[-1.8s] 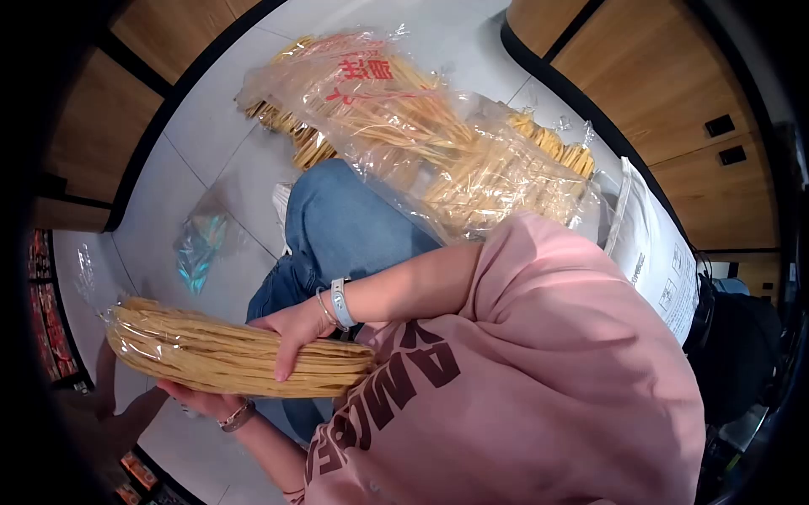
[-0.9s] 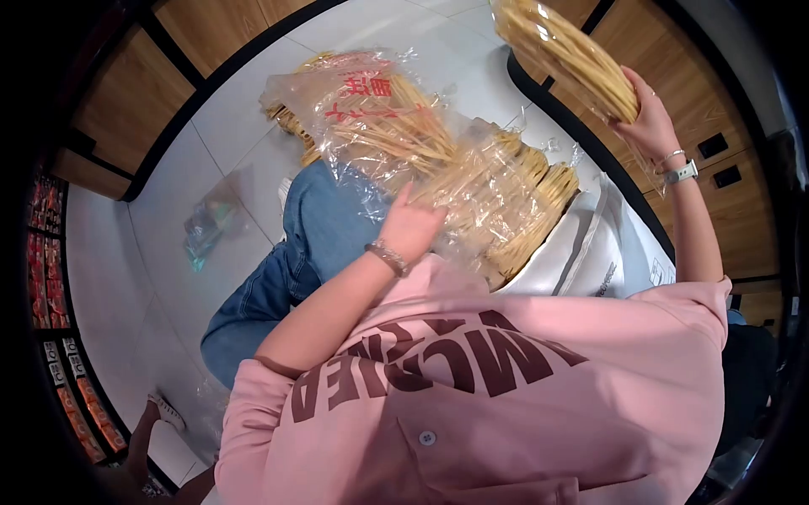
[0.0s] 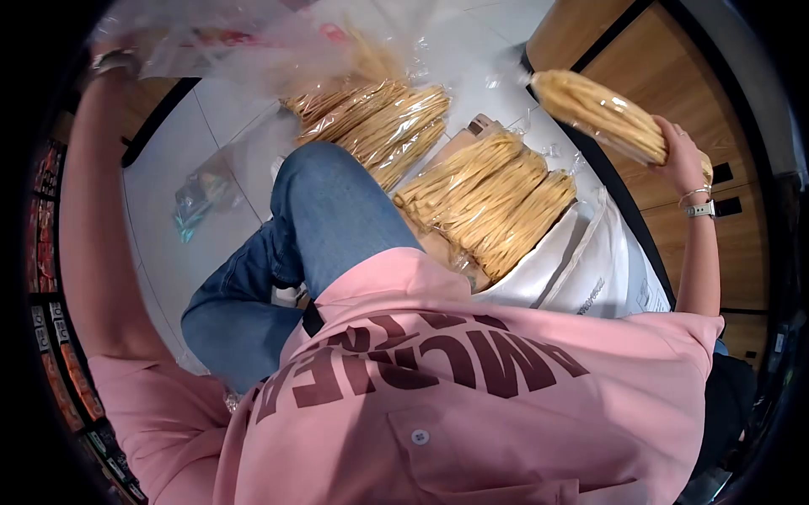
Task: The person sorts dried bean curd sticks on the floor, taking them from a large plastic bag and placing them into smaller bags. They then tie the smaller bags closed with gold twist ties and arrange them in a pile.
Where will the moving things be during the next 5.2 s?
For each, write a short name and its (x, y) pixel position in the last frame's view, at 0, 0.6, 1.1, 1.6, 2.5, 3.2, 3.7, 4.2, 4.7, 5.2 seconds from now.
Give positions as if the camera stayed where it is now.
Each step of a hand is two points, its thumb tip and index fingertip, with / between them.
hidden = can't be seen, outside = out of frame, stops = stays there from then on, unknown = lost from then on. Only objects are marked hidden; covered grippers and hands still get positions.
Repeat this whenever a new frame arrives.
small clear bag of bean curd sticks: (609, 120) (513, 217) (485, 218) hidden hidden hidden hidden hidden hidden hidden
large clear plastic bag with red print: (272, 44) (103, 201) (83, 314) (183, 311) (167, 289) (167, 278) stops
small clear bag of bean curd sticks: hidden (337, 75) (337, 75) (321, 58) (333, 45) (538, 212) (518, 181) (517, 202) (510, 181) (510, 181)
small clear bag of bean curd sticks: hidden (386, 133) (386, 133) (386, 133) (386, 133) (386, 133) (386, 133) (386, 133) (393, 135) (359, 78)
bunch of loose bean curd sticks: (367, 57) (179, 197) (152, 314) hidden hidden hidden hidden hidden hidden hidden
right hand: (654, 163)/(654, 119) (549, 211)/(525, 181) (402, 126)/(387, 109) (302, 53)/(295, 47) (311, 31)/(301, 20) (498, 244)/(482, 233) (463, 202)/(449, 198) (459, 212)/(442, 208) (374, 156)/(355, 128) (362, 65)/(346, 49)

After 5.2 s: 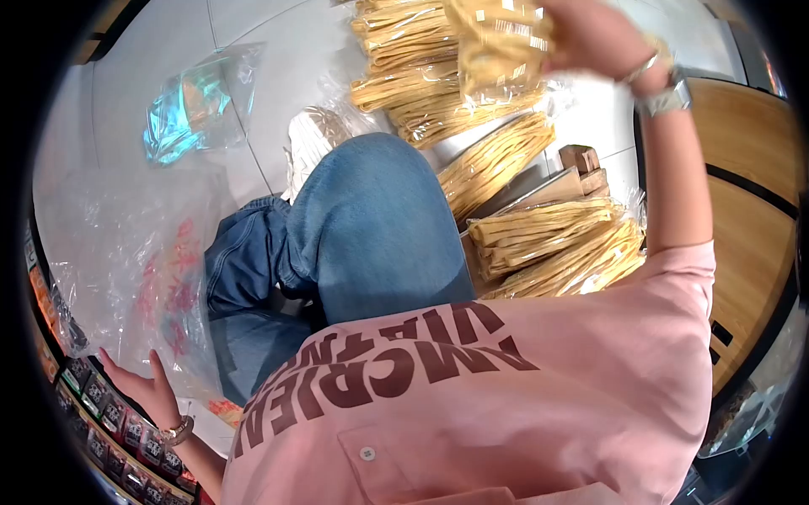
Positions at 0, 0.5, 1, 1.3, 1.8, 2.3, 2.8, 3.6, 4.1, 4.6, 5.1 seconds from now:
small clear bag of bean curd sticks: (499, 44) (331, 233) (377, 221) (371, 211) (379, 194) (343, 216) (363, 237) (336, 322) (312, 377) (305, 339) (314, 353)
left hand: (143, 350)/(99, 350) (301, 282)/(290, 214) (262, 297)/(254, 249) (242, 303)/(251, 263) (232, 269)/(261, 251) (246, 261)/(275, 248) (235, 311)/(255, 291) (247, 391)/(233, 357) (332, 394)/(302, 345) (312, 378)/(260, 311) (322, 390)/(288, 335)
right hand: (550, 70)/(531, 13) (372, 260)/(318, 173) (538, 118)/(534, 125) (498, 133)/(537, 151) (518, 102)/(532, 106) (457, 172)/(435, 129) (550, 125)/(510, 105) (522, 217)/(475, 194) (308, 396)/(280, 374) (356, 333)/(334, 309) (418, 157)/(406, 142)

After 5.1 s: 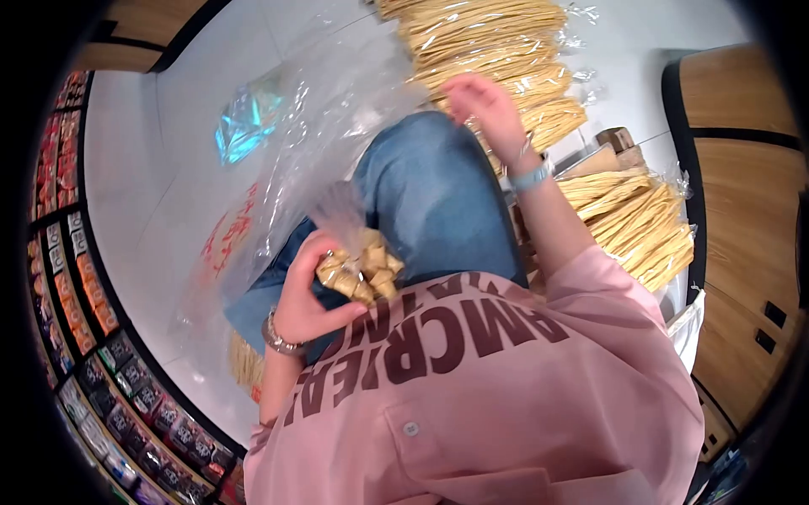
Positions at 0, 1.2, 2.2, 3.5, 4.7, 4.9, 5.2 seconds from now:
small clear bag of bean curd sticks: (360, 268) (358, 249) (356, 252) (342, 243) (345, 231) (352, 240) (344, 234)
small clear bag of bean curd sticks: (493, 66) (485, 93) (555, 143) (539, 144) stops
small clear bag of bean curd sticks: (483, 30) (483, 30) (483, 30) (461, 20) outside (444, 3) (450, 8)
left hand: (362, 310)/(339, 249) (362, 289)/(341, 230) (360, 293)/(343, 229) (341, 242)/(347, 220) (342, 225)/(355, 213) (350, 265)/(362, 222) (341, 224)/(357, 214)
right hand: (450, 96)/(441, 90) (486, 77)/(512, 96) (561, 124)/(593, 137) (459, 35)/(452, 19) (430, 31)/(415, 6) (441, 23)/outside (454, 28)/(442, 6)

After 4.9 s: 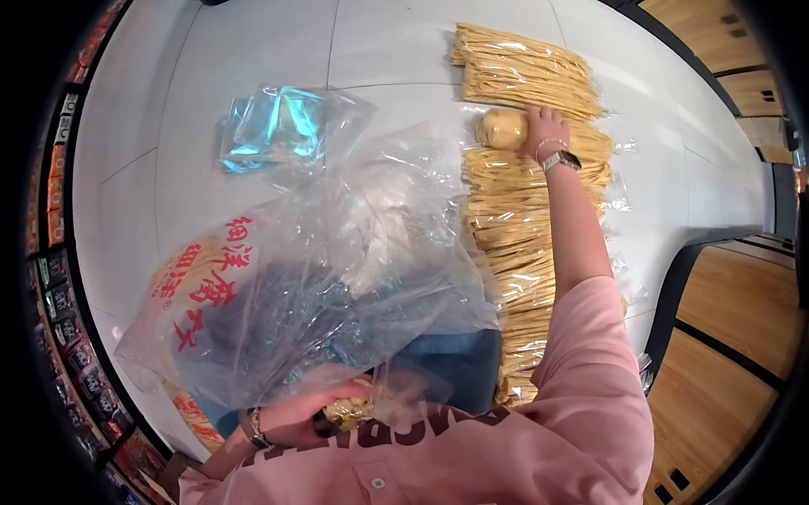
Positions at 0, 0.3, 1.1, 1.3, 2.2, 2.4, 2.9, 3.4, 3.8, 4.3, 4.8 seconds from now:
small clear bag of bean curd sticks: (353, 408) (350, 409) (349, 447) (346, 455) outside outside outside outside stops
small clear bag of bean curd sticks: (541, 133) (542, 139) (564, 266) (564, 270) (462, 468) stops
left hand: (348, 436)/(365, 388) (350, 401)/(366, 387) (353, 467)/(354, 423) (352, 474)/(352, 435) outside outside outside outside outside stops
right hand: (522, 148)/(530, 106) (531, 160)/(535, 129) (521, 300)/(522, 259) (517, 313)/(527, 267) outside outside outside outside outside stops

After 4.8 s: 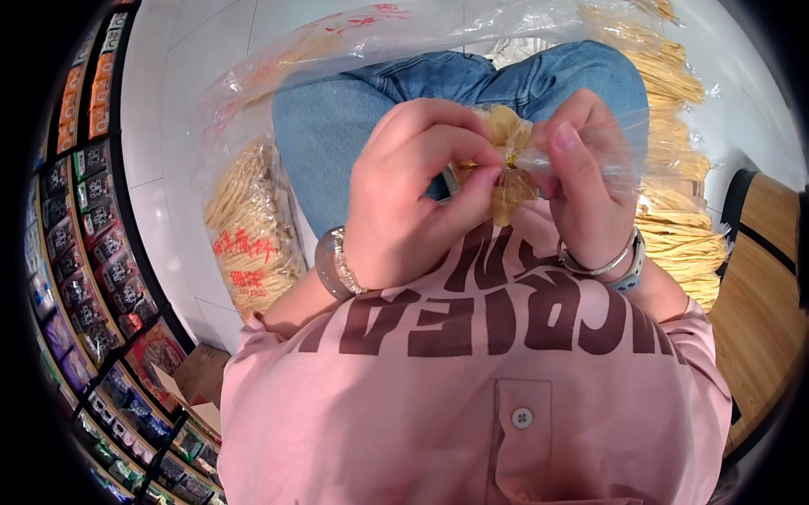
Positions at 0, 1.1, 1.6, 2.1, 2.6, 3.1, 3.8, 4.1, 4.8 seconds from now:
small clear bag of bean curd sticks: (506, 164) (475, 169) (466, 167) (464, 164) (458, 167) (456, 163) (492, 138) (507, 136) (541, 133)
gold twist tie: (498, 164) (483, 182) (477, 174) (483, 175) (474, 174) (475, 183) (410, 130) hidden hidden
left hand: (482, 169)/(483, 157) (473, 163)/(458, 209) (432, 164)/(431, 169) (475, 155)/(465, 218) (432, 170)/(416, 164) (463, 173)/(465, 220) (341, 144)/(349, 127) (253, 212)/(253, 198) (545, 99)/(539, 96)
right hand: (556, 129)/(554, 142) (500, 137)/(507, 179) (496, 143)/(500, 167) (501, 141)/(511, 162) (490, 142)/(503, 166) (489, 144)/(501, 171) (582, 78)/(579, 127) (576, 133)/(578, 104) (595, 123)/(641, 62)

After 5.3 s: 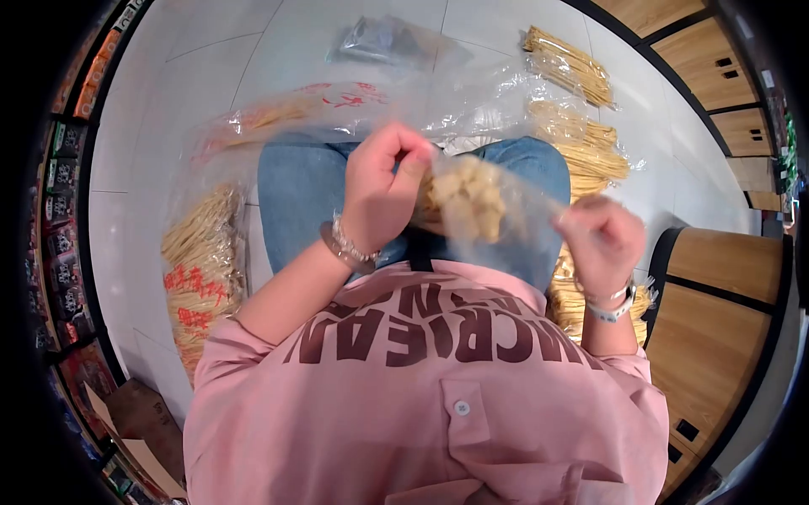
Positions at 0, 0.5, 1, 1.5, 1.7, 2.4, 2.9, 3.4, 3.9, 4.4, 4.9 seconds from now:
large clear plastic bag with red print: (379, 107) (368, 104) (372, 104) (386, 90) (383, 83) (393, 106) (383, 74) (394, 52) (391, 58) outside outside
small clear bag of bean curd sticks: (465, 199) (450, 164) stops
bunch of loose bean curd sticks: (265, 120) (265, 120) (265, 120) (308, 93) (311, 100) (335, 109) (332, 104) (344, 51) (353, 18) outside outside
left hand: (426, 152)/(422, 158) (398, 174)/(410, 120) (355, 77)/(361, 62) (496, 55)/(493, 48) (490, 43)/(491, 36) (294, 70)/(297, 57) (217, 91)/(202, 65) (172, 102)/(166, 97) (190, 103)/(169, 67) outside outside
right hand: (557, 220)/(568, 222) (547, 115)/(534, 104) (412, 113)/(400, 103) (339, 106)/(333, 109) (337, 109)/(331, 114) (339, 110)/(333, 116) (346, 109)/(336, 119) (407, 61)/(371, 35) (451, 40)/(408, 2) outside outside

